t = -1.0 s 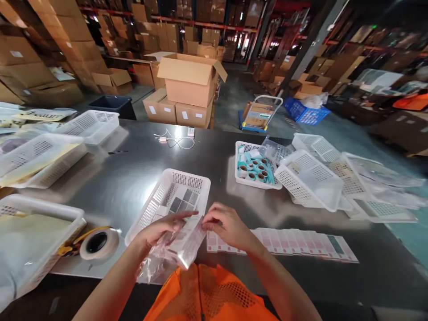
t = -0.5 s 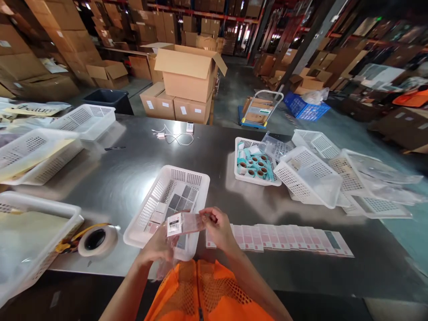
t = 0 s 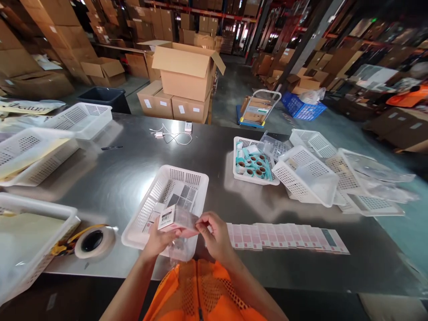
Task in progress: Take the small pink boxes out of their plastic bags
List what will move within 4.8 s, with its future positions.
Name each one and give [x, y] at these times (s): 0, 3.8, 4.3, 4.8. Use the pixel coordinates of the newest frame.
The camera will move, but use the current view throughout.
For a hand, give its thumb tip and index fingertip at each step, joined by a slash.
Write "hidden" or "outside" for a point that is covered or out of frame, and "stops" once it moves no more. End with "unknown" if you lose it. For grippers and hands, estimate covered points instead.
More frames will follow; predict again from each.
small pink box: [177, 220] [209, 228] [210, 231] [210, 231]
small pink box: hidden [157, 213] [164, 188] [189, 222]
bunch of clear plastic bags: [175, 251] hidden [144, 223] [168, 246]
left hand: [183, 227]/[183, 220] [174, 194]/[173, 192] [158, 184]/[162, 189] [181, 219]/[186, 212]
right hand: [198, 221]/[197, 226] [212, 235]/[208, 225] [208, 204]/[207, 193] [210, 211]/[210, 217]

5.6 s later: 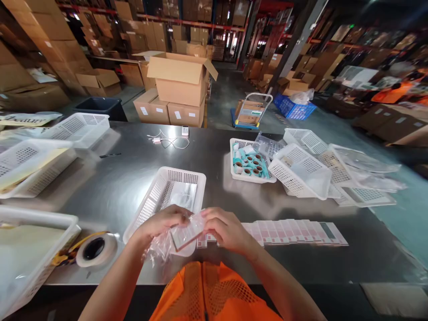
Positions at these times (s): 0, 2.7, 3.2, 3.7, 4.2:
small pink box: [187, 233] [202, 210] [200, 219] [198, 234] [194, 244]
bunch of clear plastic bags: [159, 248] [189, 245] [191, 249] [187, 249] [184, 246]
left hand: [188, 222]/[190, 227] [197, 215]/[198, 220] [192, 227]/[197, 213] [189, 239]/[191, 220] [186, 251]/[196, 228]
right hand: [205, 228]/[204, 234] [220, 206]/[215, 206] [219, 214]/[215, 211] [218, 223]/[216, 217] [218, 216]/[216, 228]

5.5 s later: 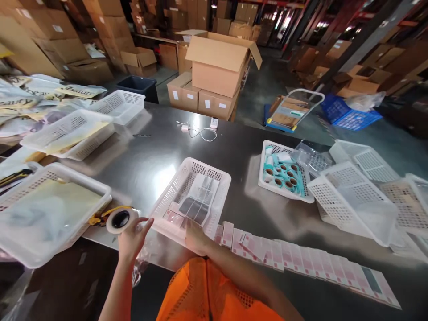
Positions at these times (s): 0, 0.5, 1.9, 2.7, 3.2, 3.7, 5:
small pink box: hidden [175, 209] [219, 244] [234, 220] [253, 234] [296, 255] hidden
bunch of clear plastic bags: [139, 265] [151, 256] [209, 262] [218, 244] [229, 243] [149, 246] hidden
left hand: [150, 218]/[147, 220] [161, 212]/[163, 209] [208, 250]/[220, 214] [217, 200]/[218, 198] [222, 213]/[211, 217] [156, 221]/[151, 215] unknown
right hand: [179, 232]/[179, 225] [179, 210]/[180, 209] [239, 249]/[229, 240] [250, 245]/[250, 252] [271, 230]/[264, 234] [279, 236]/[283, 232] [237, 241]/[232, 243]

